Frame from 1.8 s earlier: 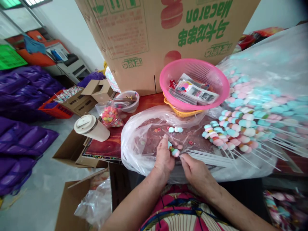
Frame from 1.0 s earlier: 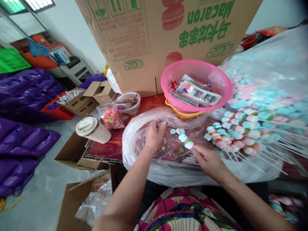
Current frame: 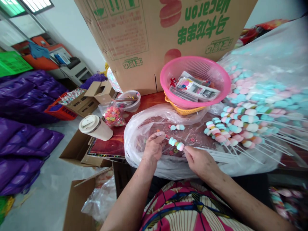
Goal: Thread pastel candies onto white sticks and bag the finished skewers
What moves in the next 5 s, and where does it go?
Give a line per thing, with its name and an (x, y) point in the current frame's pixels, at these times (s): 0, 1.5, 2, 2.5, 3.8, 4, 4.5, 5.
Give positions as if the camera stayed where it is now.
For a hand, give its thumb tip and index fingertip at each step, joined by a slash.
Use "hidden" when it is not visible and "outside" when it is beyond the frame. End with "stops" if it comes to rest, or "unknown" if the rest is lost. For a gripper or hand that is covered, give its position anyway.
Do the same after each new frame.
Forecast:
pastel candy skewer: (176, 144) (179, 141) (187, 137) (181, 142) (172, 150) (173, 149) (173, 148) (186, 128)
right hand: (185, 151)/(185, 156) (185, 150)/(190, 160) (190, 146)/(193, 157) (187, 151)/(190, 159) (181, 158)/(181, 165) (181, 158)/(181, 165) (181, 158)/(182, 166) (190, 137)/(188, 140)

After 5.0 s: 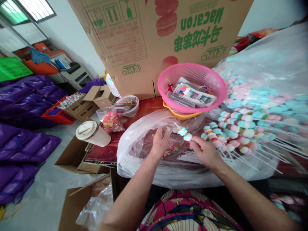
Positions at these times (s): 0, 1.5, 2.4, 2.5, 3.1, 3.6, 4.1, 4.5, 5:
pastel candy skewer: (185, 134) (174, 135) (175, 154) (176, 154) (173, 154) hidden hidden hidden hidden
white marshmallow: hidden (177, 130) (177, 130) (177, 130) (177, 130) (177, 130) (188, 131) hidden hidden
left hand: (171, 131)/(173, 131) (179, 152)/(177, 144) (167, 150)/(169, 144) (166, 146)/(168, 146) (168, 140)/(170, 147) (161, 135)/(164, 136) (159, 142)/(161, 137) (149, 172)/(152, 175) (146, 165)/(149, 168)
right hand: (189, 144)/(187, 147) (176, 147)/(179, 147) (187, 164)/(185, 171) (187, 164)/(185, 170) (181, 165)/(176, 168) (219, 137)/(218, 141) (186, 134)/(183, 133) (197, 173)/(191, 175) (199, 170)/(191, 170)

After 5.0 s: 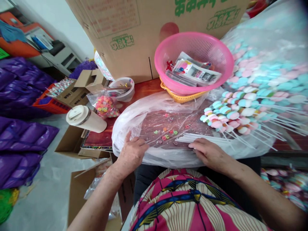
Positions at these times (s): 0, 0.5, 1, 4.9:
open translucent plastic bag: (167, 131) (167, 131) (164, 131) (145, 113)
large bag of marshmallows: (270, 58) (270, 58) (270, 58) outside
left hand: (142, 148)/(146, 151) (144, 152)/(147, 154) (146, 139)/(153, 136) unknown
right hand: (196, 150)/(188, 150) (163, 142)/(163, 144) (184, 127)/(181, 129) (287, 51)/(298, 40)

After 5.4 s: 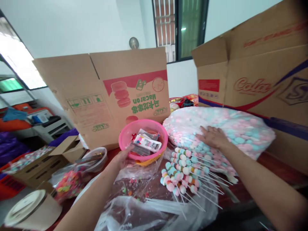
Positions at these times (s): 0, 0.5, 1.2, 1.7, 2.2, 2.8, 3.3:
pink plastic basket: (143, 141) (143, 139) (198, 110) (207, 112) stops
open translucent plastic bag: (135, 202) (135, 202) (135, 202) (135, 202) (136, 210) (132, 211) (131, 206)
left hand: (134, 146)/(134, 152) (133, 147)/(134, 144) (187, 114)/(186, 114) (195, 162)/(190, 157) (103, 218)/(103, 219) outside/(117, 214) outside/(115, 212)
right hand: (198, 134)/(202, 127) (198, 133)/(202, 126) (200, 133)/(203, 129) (206, 140)/(208, 133) unknown

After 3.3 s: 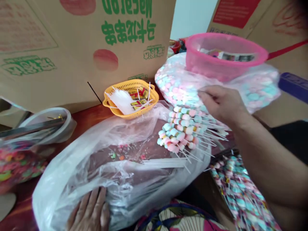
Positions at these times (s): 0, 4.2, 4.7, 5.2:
open translucent plastic bag: (120, 172) (106, 174) stops
left hand: (100, 208)/(102, 188) (119, 85)/(123, 80) unknown

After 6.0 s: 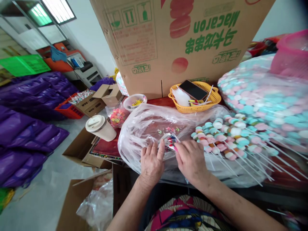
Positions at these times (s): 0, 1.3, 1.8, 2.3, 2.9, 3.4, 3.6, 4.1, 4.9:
stack of printed wrappers: (169, 141) (166, 146) (148, 142) stops
single clear printed wrapper: hidden hidden (185, 149) (188, 149) (192, 149) (195, 147) (191, 149) (188, 144) (192, 145)
left hand: (160, 156)/(163, 140) (163, 153)/(158, 137) (182, 152)/(178, 135) (175, 146)/(184, 146) (193, 148)/(194, 148) (207, 158)/(202, 160) (200, 150)/(194, 160) (190, 145)/(191, 149) (194, 146)/(190, 156)
right hand: (177, 149)/(173, 147) (171, 150)/(169, 149) (194, 151)/(192, 152) (193, 148)/(191, 145) (199, 146)/(200, 150) (209, 146)/(222, 158) (209, 144)/(219, 158) (214, 124)/(216, 122) (294, 160)/(266, 154)

